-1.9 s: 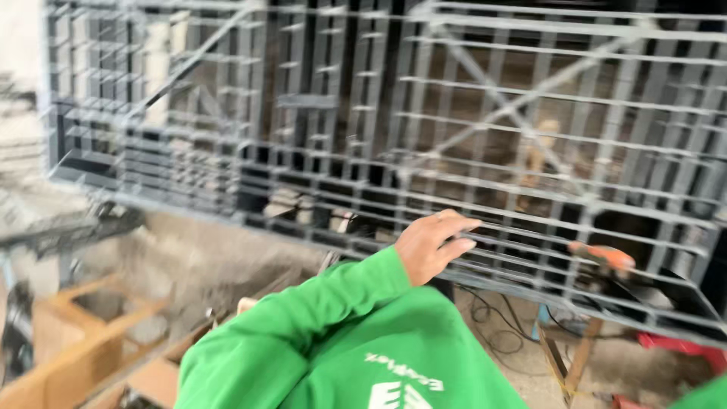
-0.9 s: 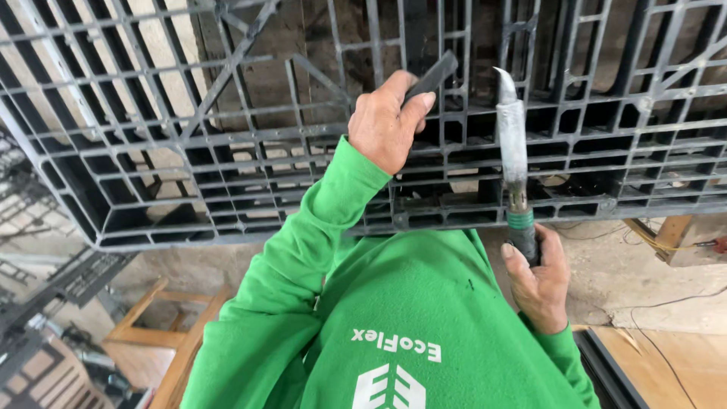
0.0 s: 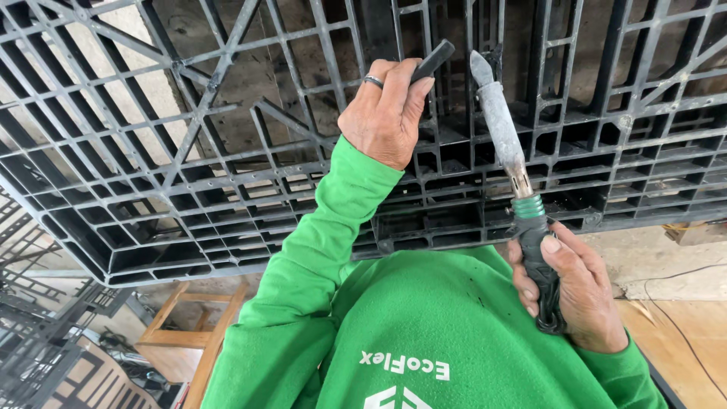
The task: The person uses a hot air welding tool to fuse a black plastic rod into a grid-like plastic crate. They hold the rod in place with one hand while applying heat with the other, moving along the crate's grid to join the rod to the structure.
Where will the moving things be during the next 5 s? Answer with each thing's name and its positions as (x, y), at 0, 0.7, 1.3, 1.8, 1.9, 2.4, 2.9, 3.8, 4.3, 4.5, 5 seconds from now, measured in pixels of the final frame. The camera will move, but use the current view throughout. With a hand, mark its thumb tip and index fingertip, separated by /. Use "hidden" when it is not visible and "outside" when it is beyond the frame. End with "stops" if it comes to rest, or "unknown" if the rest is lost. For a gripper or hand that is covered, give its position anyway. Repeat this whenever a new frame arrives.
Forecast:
black plastic strip: (427, 66) (434, 54) (431, 56) (427, 55) (427, 58) (426, 57) (421, 54) (437, 52) stops
green-handled plastic welding iron: (518, 182) (518, 177) (527, 171) (584, 168) (600, 158) (622, 120) (602, 168) (531, 176) (532, 172) (543, 156) (569, 157)
left hand: (430, 80)/(417, 59) (435, 72)/(425, 50) (432, 71)/(419, 51) (428, 73)/(418, 51) (427, 73)/(418, 53) (424, 74)/(415, 53) (421, 70)/(408, 46) (432, 70)/(423, 46) (433, 70)/(425, 46) (429, 72)/(422, 49) (431, 63)/(424, 41)
right hand: (551, 237)/(523, 232) (546, 236)/(519, 232) (552, 229)/(521, 227) (588, 251)/(624, 194) (616, 235)/(635, 181) (673, 162)/(695, 200) (635, 251)/(661, 176) (574, 221)/(539, 209) (575, 225)/(537, 210) (581, 219)/(546, 211) (600, 221)/(572, 194)

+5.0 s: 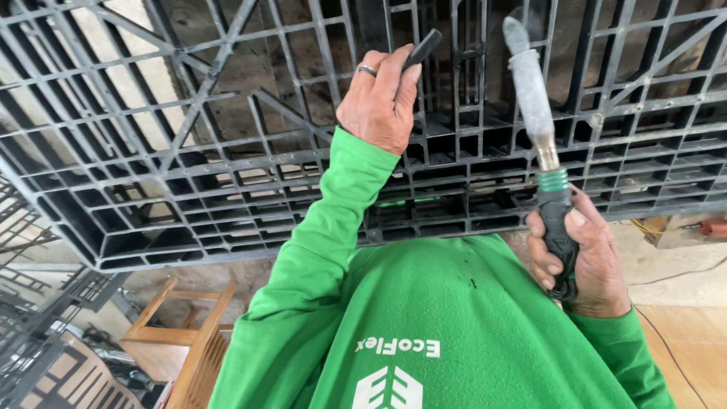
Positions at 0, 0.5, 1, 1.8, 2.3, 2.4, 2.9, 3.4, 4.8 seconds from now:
black plastic strip: (418, 53) (423, 48) (422, 46) (420, 55) (406, 52) (411, 51) (376, 105) hidden hidden
green-handled plastic welding iron: (546, 156) (534, 175) (524, 158) (583, 84) (603, 91) (610, 105) (523, 161) (557, 158) (531, 154)
left hand: (414, 69)/(407, 48) (420, 63)/(413, 43) (419, 61)/(412, 41) (417, 67)/(407, 48) (410, 66)/(395, 35) (414, 65)/(396, 33) (367, 130)/(366, 110) (378, 76)/(376, 68) unknown
right hand: (575, 216)/(551, 191) (552, 234)/(534, 206) (551, 212)/(525, 193) (618, 127)/(635, 129) (633, 136)/(628, 117) (620, 186)/(634, 142) (484, 215)/(497, 178) (507, 204)/(523, 170) (489, 201)/(504, 166)

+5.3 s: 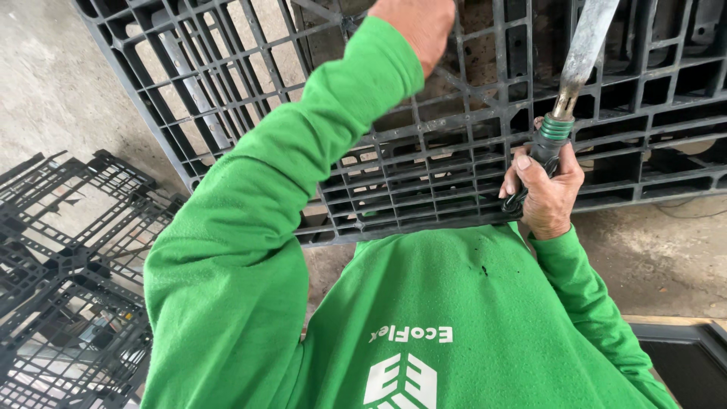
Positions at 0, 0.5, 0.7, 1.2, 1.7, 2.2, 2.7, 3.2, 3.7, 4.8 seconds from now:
black plastic strip: hidden hidden hidden (420, 18) (402, 16) (381, 14) outside outside outside outside
green-handled plastic welding iron: (566, 102) (558, 99) (560, 93) (553, 101) (536, 157) (475, 162) (426, 143) (416, 132) (406, 125) (408, 132)
left hand: (428, 37)/(425, 35) (423, 38)/(421, 36) (434, 42)/(431, 41) (423, 52)/(422, 45) (399, 66)/(398, 32) (375, 28)/(372, 3) (371, 8)/outside (369, 2)/outside outside outside
right hand: (521, 158)/(537, 123) (518, 155)/(530, 120) (520, 153)/(533, 118) (520, 161)/(530, 128) (513, 231)/(536, 190) (469, 222)/(490, 189) (399, 200)/(414, 179) (390, 185)/(392, 172) (364, 174)/(380, 162) (368, 178)/(382, 165)

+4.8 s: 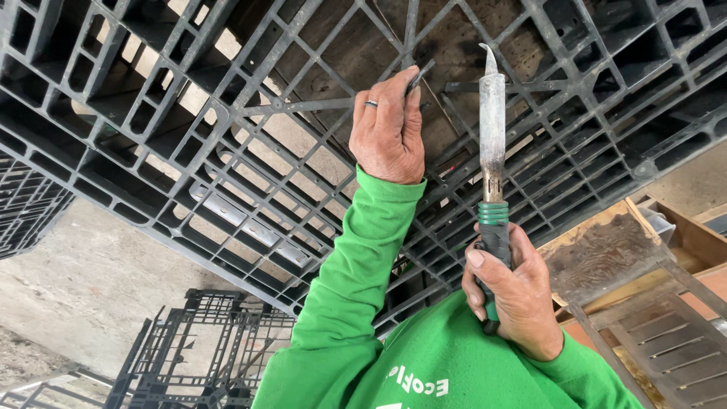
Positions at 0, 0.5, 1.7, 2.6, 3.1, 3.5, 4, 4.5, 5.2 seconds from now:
green-handled plastic welding iron: (493, 187) (493, 184) (488, 187) (481, 180) (488, 182) (489, 183) (485, 177) (484, 163) (597, 176)
right hand: (475, 253)/(478, 229) (478, 253)/(477, 231) (473, 256)/(476, 236) (464, 249)/(470, 222) (472, 251)/(477, 226) (475, 254)/(479, 229) (476, 249)/(475, 227) (482, 235)/(475, 217) (571, 265)/(565, 224)

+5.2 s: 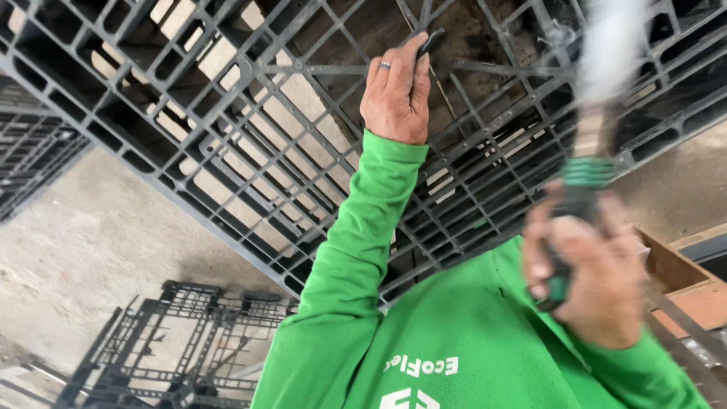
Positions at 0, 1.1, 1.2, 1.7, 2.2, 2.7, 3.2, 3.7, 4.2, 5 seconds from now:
black plastic strip: (426, 47) (485, 116) (490, 119) (505, 128) (512, 128) (513, 126) (513, 127) (519, 126) (469, 137) (468, 160)
green-handled plastic welding iron: (592, 136) (596, 175) (598, 177) (604, 185) (603, 181) (606, 183) (604, 184) (607, 181) (717, 178) (650, 181)
left hand: (425, 58)/(421, 32) (490, 135)/(483, 123) (496, 139)/(489, 126) (512, 149)/(500, 135) (516, 150)/(504, 136) (518, 148)/(506, 134) (520, 148)/(506, 134) (524, 147)/(513, 131) (474, 154)/(480, 138) (443, 155)/(476, 141)
right hand: (563, 221)/(558, 188) (621, 221)/(605, 194) (623, 223)/(607, 195) (626, 231)/(609, 202) (622, 228)/(609, 195) (622, 229)/(610, 198) (622, 231)/(610, 196) (625, 230)/(614, 197) (695, 255)/(696, 200) (660, 245)/(661, 196)

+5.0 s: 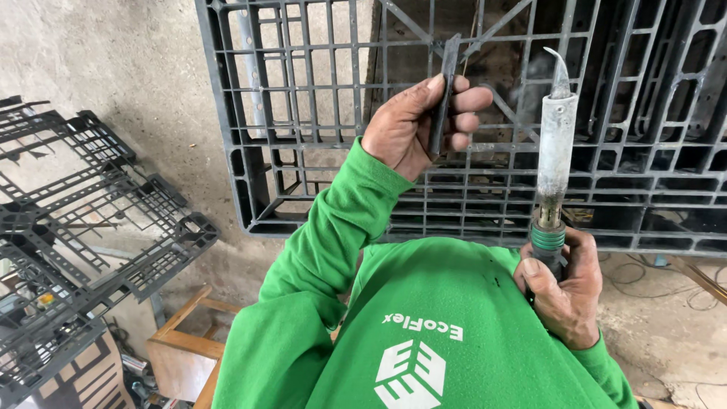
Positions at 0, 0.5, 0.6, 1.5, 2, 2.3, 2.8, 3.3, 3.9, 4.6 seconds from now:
black plastic strip: (443, 97) (452, 89) (452, 90) (481, 89) (487, 92) (488, 94) (488, 95) (491, 95) (497, 94) (500, 92)
green-handled plastic welding iron: (550, 211) (547, 211) (549, 211) (529, 207) stops
left hand: (427, 78)/(460, 83) (431, 82)/(465, 70) (439, 90)/(464, 70) (480, 111)/(477, 93) (483, 113)/(477, 97) (484, 114)/(478, 98) (486, 114)/(479, 98) (486, 114)/(481, 98) (489, 115)/(488, 100) (491, 113)/(493, 98)
right hand: (529, 262)/(549, 230) (532, 260)/(546, 229) (533, 259)/(546, 230) (517, 256)/(535, 227) (516, 256)/(534, 229) (516, 257)/(533, 229) (515, 257)/(533, 229) stops

